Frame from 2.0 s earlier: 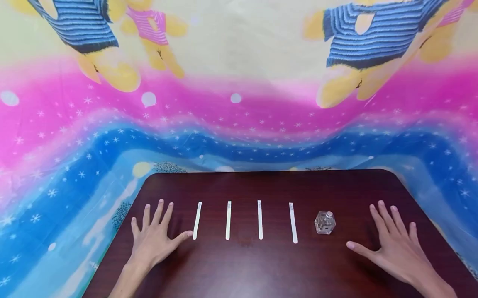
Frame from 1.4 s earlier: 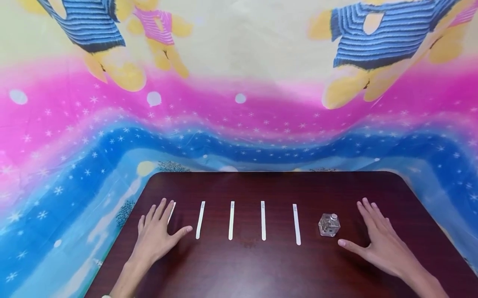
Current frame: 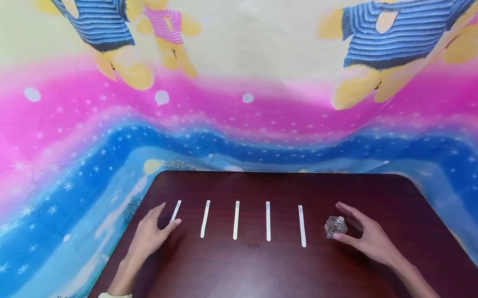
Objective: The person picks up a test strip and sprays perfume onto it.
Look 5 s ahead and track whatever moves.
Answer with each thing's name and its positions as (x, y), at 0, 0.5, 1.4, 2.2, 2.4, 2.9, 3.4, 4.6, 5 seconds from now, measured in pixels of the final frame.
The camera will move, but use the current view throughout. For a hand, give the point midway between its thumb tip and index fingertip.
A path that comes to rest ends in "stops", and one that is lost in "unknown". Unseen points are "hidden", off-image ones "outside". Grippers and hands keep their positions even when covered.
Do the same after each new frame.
white paper test strip: (175, 216) (175, 216) (172, 218) (171, 218) (172, 218) (172, 219) (176, 214) (202, 215) (214, 216)
clear glass perfume bottle: (336, 227) (336, 227) (335, 227) (335, 228) (334, 228) (342, 224) (345, 221) (354, 221) (348, 221)
left hand: (173, 212) (170, 214) (170, 222) (172, 225) (172, 226) (172, 226) (177, 222) (204, 221) (217, 223)
right hand: (339, 220) (333, 222) (333, 226) (333, 227) (333, 227) (341, 220) (346, 216) (360, 206) (354, 205)

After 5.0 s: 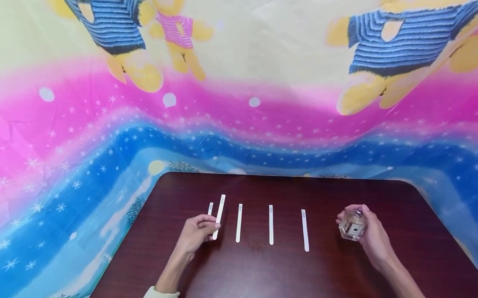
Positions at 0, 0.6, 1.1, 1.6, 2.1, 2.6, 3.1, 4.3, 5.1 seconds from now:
white paper test strip: (219, 217) (240, 217) (257, 216) (268, 215) (278, 215) (283, 219) (288, 222) (280, 217) (250, 214)
clear glass perfume bottle: (352, 225) (345, 225) (335, 219) (325, 215) (317, 211) (312, 214) (311, 217) (314, 214) (326, 217)
left hand: (221, 225) (241, 225) (259, 223) (269, 222) (281, 223) (285, 227) (289, 230) (281, 226) (249, 222)
right hand: (358, 209) (349, 207) (341, 204) (329, 201) (322, 198) (317, 200) (316, 204) (319, 200) (331, 202)

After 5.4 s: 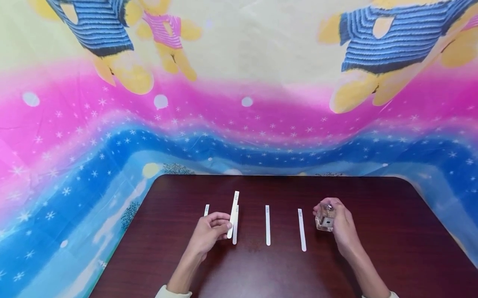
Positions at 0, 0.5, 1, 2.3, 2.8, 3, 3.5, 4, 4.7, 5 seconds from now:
white paper test strip: (233, 214) (213, 213) (190, 214) (176, 222) stops
white paper test strip: (207, 211) (207, 211) (207, 211) (207, 211) (207, 211) (207, 211) (207, 211) (207, 211) (207, 211) (200, 234)
clear glass perfume bottle: (325, 218) (332, 220) (336, 221) stops
left hand: (234, 223) (213, 221) (191, 221) (176, 227) (175, 228) (174, 228) (172, 227) (188, 226) (204, 229) (205, 231)
right hand: (330, 202) (338, 205) stops

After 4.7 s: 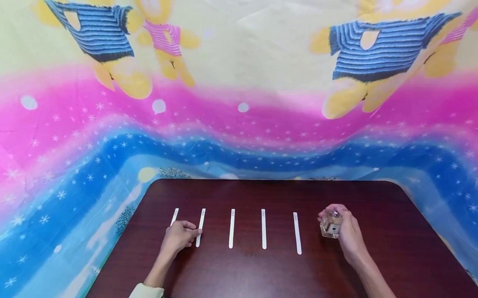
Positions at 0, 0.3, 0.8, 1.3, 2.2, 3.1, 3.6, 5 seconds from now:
white paper test strip: (200, 228) (201, 228) (203, 228) (204, 228) (212, 220) (223, 214) (233, 217) (262, 219)
clear glass perfume bottle: (330, 225) (330, 225) (330, 224) (329, 224) (327, 221) (323, 220) (322, 220) (313, 218)
left hand: (201, 232) (201, 234) (202, 235) (203, 234) (211, 226) (223, 221) (233, 223) (263, 226)
right hand: (335, 208) (335, 207) (334, 207) (334, 207) (333, 205) (328, 205) (327, 205) (317, 203)

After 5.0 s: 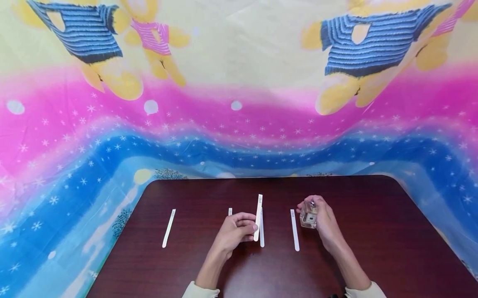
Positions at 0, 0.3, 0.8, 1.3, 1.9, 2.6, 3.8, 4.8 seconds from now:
white paper test strip: (258, 218) (265, 219) (274, 221) (281, 222) (282, 222) (277, 223) (251, 219) (218, 223)
left hand: (259, 224) (266, 225) (275, 227) (282, 229) (284, 229) (280, 229) (252, 226) (219, 229)
right hand: (313, 200) (313, 200) (309, 200) (307, 202) (307, 204) (312, 200) (318, 200) (323, 202)

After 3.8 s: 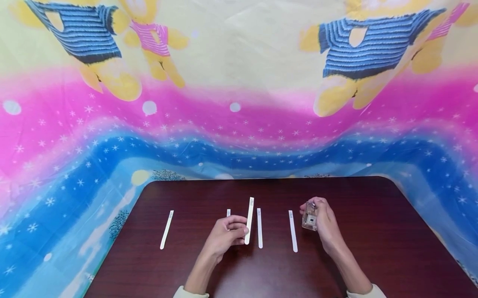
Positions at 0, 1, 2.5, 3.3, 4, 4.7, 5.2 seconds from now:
white paper test strip: (249, 220) (217, 224) (201, 228) stops
white paper test strip: (229, 213) (229, 213) (229, 213) (229, 213) (229, 213) (229, 213) (229, 232)
left hand: (250, 227) (217, 230) (202, 233) (199, 232) (224, 232) (231, 234) (231, 235)

